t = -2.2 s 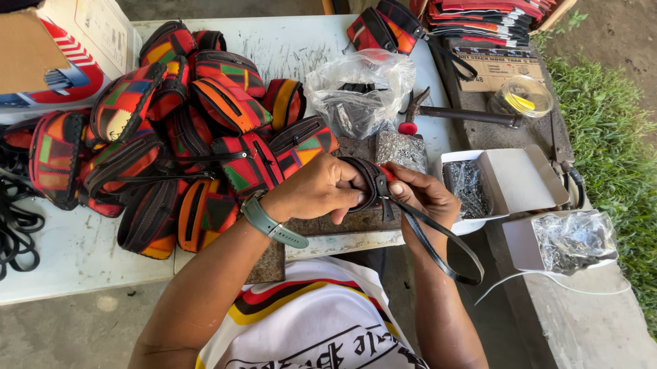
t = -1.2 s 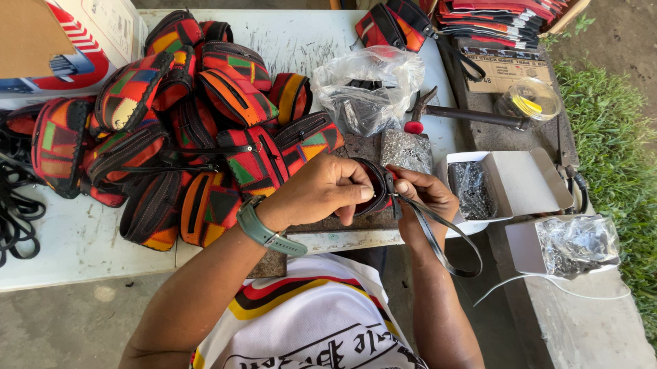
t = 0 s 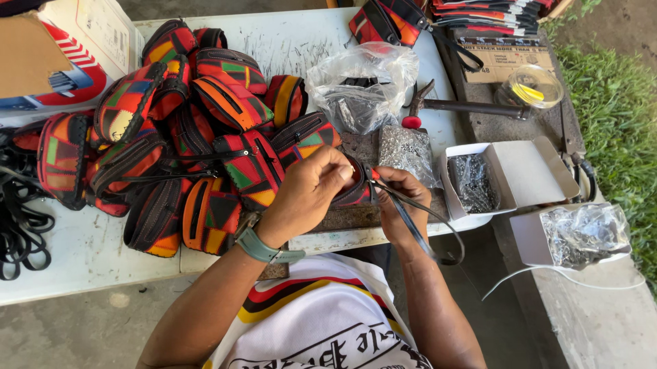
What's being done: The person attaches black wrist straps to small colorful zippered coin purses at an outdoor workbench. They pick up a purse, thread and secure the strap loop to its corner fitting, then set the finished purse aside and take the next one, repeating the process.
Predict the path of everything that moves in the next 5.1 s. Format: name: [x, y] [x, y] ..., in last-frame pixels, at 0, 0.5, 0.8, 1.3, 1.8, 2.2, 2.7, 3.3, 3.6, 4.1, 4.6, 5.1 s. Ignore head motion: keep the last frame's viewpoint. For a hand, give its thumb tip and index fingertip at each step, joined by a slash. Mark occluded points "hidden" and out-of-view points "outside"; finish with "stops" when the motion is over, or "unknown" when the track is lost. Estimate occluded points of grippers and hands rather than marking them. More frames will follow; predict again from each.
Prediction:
colorful zippered coin purse: [354, 182] [308, 205] [313, 206] [337, 173] [352, 171] [343, 171] [337, 173] [332, 188] [337, 188] [352, 191] [356, 191] [361, 184]
black wrist strap: [423, 222] [373, 252] [377, 247] [406, 234] [424, 190] [420, 199] [395, 225] [368, 201] [366, 197] [397, 181] [352, 134] [345, 138]
left hand: [353, 167]/[349, 170] [420, 154]/[419, 154] [403, 144]/[403, 144] [375, 110]/[370, 112] [357, 186]/[359, 177] [361, 190]/[348, 180] [346, 190]/[339, 191] [326, 175]/[324, 180] [330, 175]/[332, 173] [350, 182]/[350, 185] [357, 186]/[355, 191] [364, 194]/[364, 194]
right hand: [373, 186]/[376, 171] [343, 209]/[344, 195] [342, 206]/[344, 191] [373, 185]/[378, 170] [379, 172]/[380, 161] [367, 174]/[375, 161] [357, 183]/[363, 168] [413, 196]/[414, 192] [412, 198]/[411, 195] [384, 190]/[374, 161] [372, 201]/[376, 195] [378, 196]/[397, 174]

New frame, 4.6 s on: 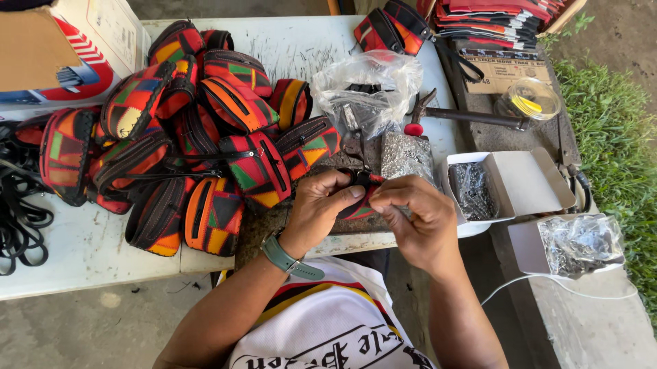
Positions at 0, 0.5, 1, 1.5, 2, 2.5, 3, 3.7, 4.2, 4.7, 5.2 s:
colorful zippered coin purse: [359, 195] [364, 188] [360, 186] [358, 214] [370, 167] [373, 211] [348, 228] [351, 227] [296, 288] [281, 284] [283, 284]
black wrist strap: [356, 138] [350, 142] [335, 144] [350, 171] [358, 122] hidden hidden [394, 204] [346, 261] [341, 263] [336, 265]
metal rivet setter punch: hidden hidden hidden hidden hidden hidden hidden [504, 143] [248, 246] [260, 301] [260, 309]
left hand: [360, 190]/[357, 195] [367, 198]/[366, 198] [374, 214]/[367, 204] [359, 235]/[351, 225] [361, 176]/[356, 181] [366, 189]/[373, 193] [462, 194]/[460, 192] [495, 160]/[504, 133] [249, 242]/[257, 234] [260, 312]/[266, 304] [257, 323]/[261, 312]
right hand: [376, 205]/[379, 200] [381, 201]/[400, 179] [378, 208]/[411, 176] [360, 229]/[382, 198] [435, 203]/[453, 173] [383, 243]/[394, 191] [353, 255]/[370, 220] [368, 248]/[383, 219] [334, 305]/[316, 289] [309, 303]/[304, 278] [303, 309]/[308, 284]

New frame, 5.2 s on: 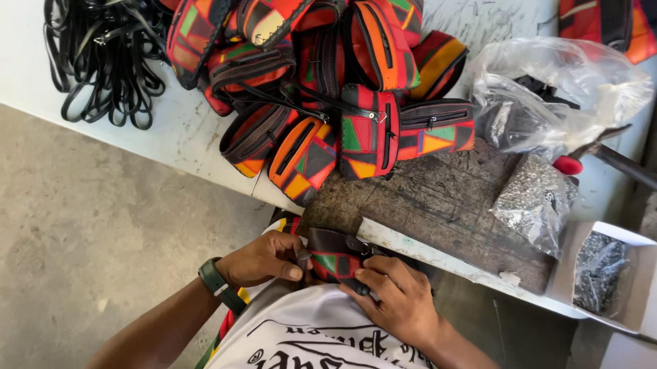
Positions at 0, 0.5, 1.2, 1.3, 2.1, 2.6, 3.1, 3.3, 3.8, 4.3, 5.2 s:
colorful zippered coin purse: [337, 257] [333, 272] [324, 242] [327, 242] [339, 252] [345, 245] [346, 240] [345, 239] [345, 240] [329, 246] [336, 250]
metal rivet setter punch: [304, 262] [308, 283] [298, 256] [294, 245] [310, 229] hidden hidden hidden hidden [297, 214] [326, 216]
left hand: [296, 274]/[303, 265] [310, 298]/[309, 290] [293, 251]/[296, 242] [287, 242]/[291, 234] [332, 239]/[317, 222] [350, 248]/[325, 210] [350, 239]/[324, 204] [348, 240]/[323, 205] [350, 241]/[324, 207] [308, 220]/[306, 201] [340, 228]/[338, 219]
right hand: [344, 289]/[361, 272] [354, 310]/[354, 293] [348, 262]/[345, 250] [348, 264]/[345, 249] [357, 265]/[362, 228] [363, 233]/[362, 223] [353, 230]/[358, 222] [355, 230]/[359, 218] [356, 230]/[360, 216] [351, 261]/[352, 237] [344, 274]/[352, 237]

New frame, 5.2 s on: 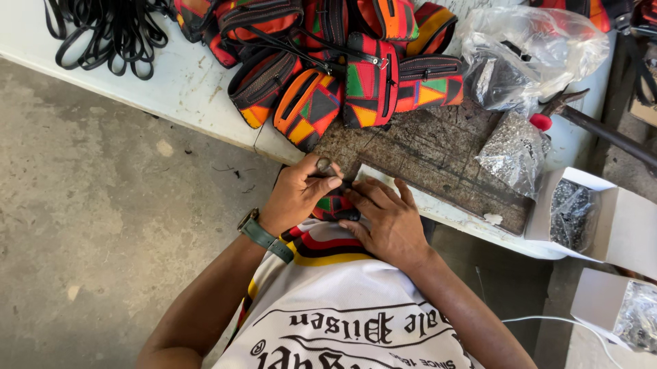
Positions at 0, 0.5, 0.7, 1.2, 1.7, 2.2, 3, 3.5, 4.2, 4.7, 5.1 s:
colorful zippered coin purse: [334, 205] [342, 207] [337, 205] [338, 206] [346, 211] [350, 210] [344, 208] [344, 209] [321, 229] [289, 206] [326, 133]
black wrist strap: hidden hidden hidden hidden hidden hidden hidden hidden [361, 271] [364, 270] [367, 208]
claw hammer: [589, 124] [589, 124] [589, 124] [606, 105] [651, 226] outside [447, 158] [454, 168] stops
metal rivet setter punch: [325, 168] [342, 184] [335, 182] [337, 167] [353, 190] [363, 190] [366, 145] [364, 154] stops
left hand: [339, 180]/[336, 173] [344, 195]/[344, 181] [342, 192]/[342, 179] [343, 183]/[343, 173] [351, 199]/[353, 185] [357, 199]/[358, 185] [368, 167]/[362, 153] [350, 185]/[344, 165] [322, 227]/[328, 217] [286, 238]/[293, 223] [335, 167]/[338, 155]
right hand: [342, 225]/[349, 191] [350, 243]/[366, 194] [559, 131]/[562, 127] [595, 127]/[615, 113] [619, 170]/[635, 172] [601, 214]/[631, 205] [453, 174]/[459, 150] [376, 203]/[377, 186] [377, 255]/[360, 247] [364, 236]/[353, 210] [354, 175]/[362, 154]

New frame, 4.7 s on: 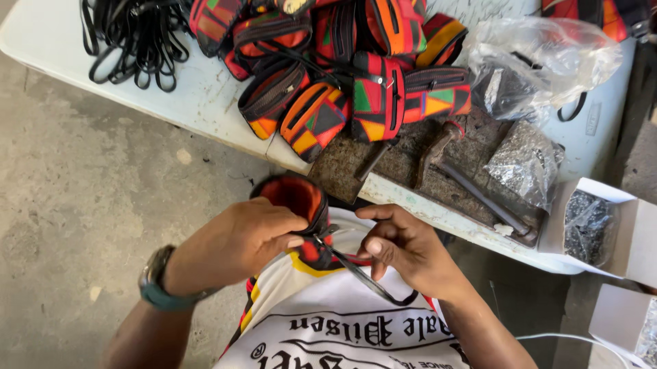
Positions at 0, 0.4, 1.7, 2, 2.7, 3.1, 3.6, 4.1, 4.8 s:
colorful zippered coin purse: [298, 213] [335, 144] [380, 170] [378, 175] [356, 218] [341, 207] [338, 204] [341, 203] [350, 205]
black wrist strap: [370, 279] [374, 216] hidden [417, 264] [337, 269] [341, 255] [351, 189] [335, 217] hidden
metal rivet setter punch: [374, 160] [374, 160] [374, 160] [374, 160] [374, 160] [374, 160] [374, 160] [382, 153] [344, 182]
left hand: [294, 245]/[301, 230] [343, 177]/[347, 164] [391, 233]/[403, 216] [394, 249]/[396, 227] [362, 215]/[366, 216] [347, 190]/[344, 187] [345, 191]/[326, 179] [378, 170]/[369, 166] [349, 193]/[348, 181]
right hand: [370, 244]/[361, 218] [361, 184]/[369, 163] [408, 221]/[420, 228] [403, 230]/[422, 224] [373, 252]/[362, 235] [354, 230]/[351, 211] [354, 225]/[349, 203] stops

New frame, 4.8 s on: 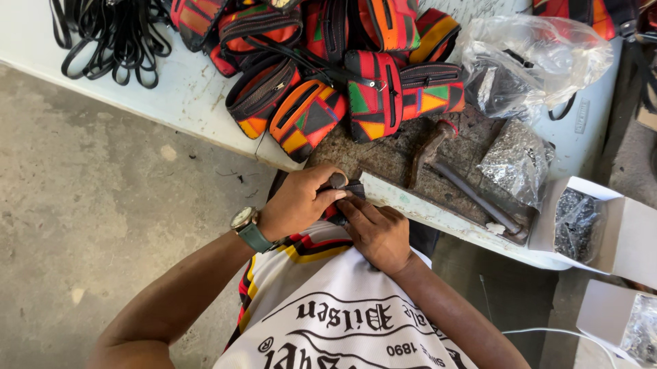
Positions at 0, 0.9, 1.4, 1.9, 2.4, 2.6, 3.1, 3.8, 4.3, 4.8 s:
colorful zippered coin purse: [343, 204] [343, 207] [344, 208] [344, 209] [344, 209] [344, 209] [320, 224] [434, 140] [400, 129] [423, 126]
black wrist strap: hidden hidden hidden hidden hidden hidden hidden [601, 211] [556, 190] [595, 207]
claw hammer: [454, 179] [454, 179] [522, 160] [401, 197] [437, 159] [433, 160] [452, 180] [452, 180] [452, 180] hidden
metal rivet setter punch: [337, 181] [349, 188] [356, 190] [347, 186] [325, 172] [327, 174] [322, 169] hidden hidden hidden
left hand: [342, 193]/[341, 180] [345, 199]/[350, 188] [349, 202]/[352, 191] [347, 197]/[349, 187] [338, 182]/[336, 173] [338, 182]/[334, 173] [332, 169]/[325, 160] [342, 137]/[342, 108] [379, 116]/[373, 72] [403, 109]/[397, 72]
right hand: [349, 225]/[341, 201] [400, 206]/[423, 184] [495, 182]/[512, 180] [438, 212]/[433, 194] [446, 176]/[450, 151] [441, 178]/[446, 149] [325, 244]/[331, 181] [448, 186]/[508, 118] [527, 140]/[508, 139] [556, 146]/[533, 146]

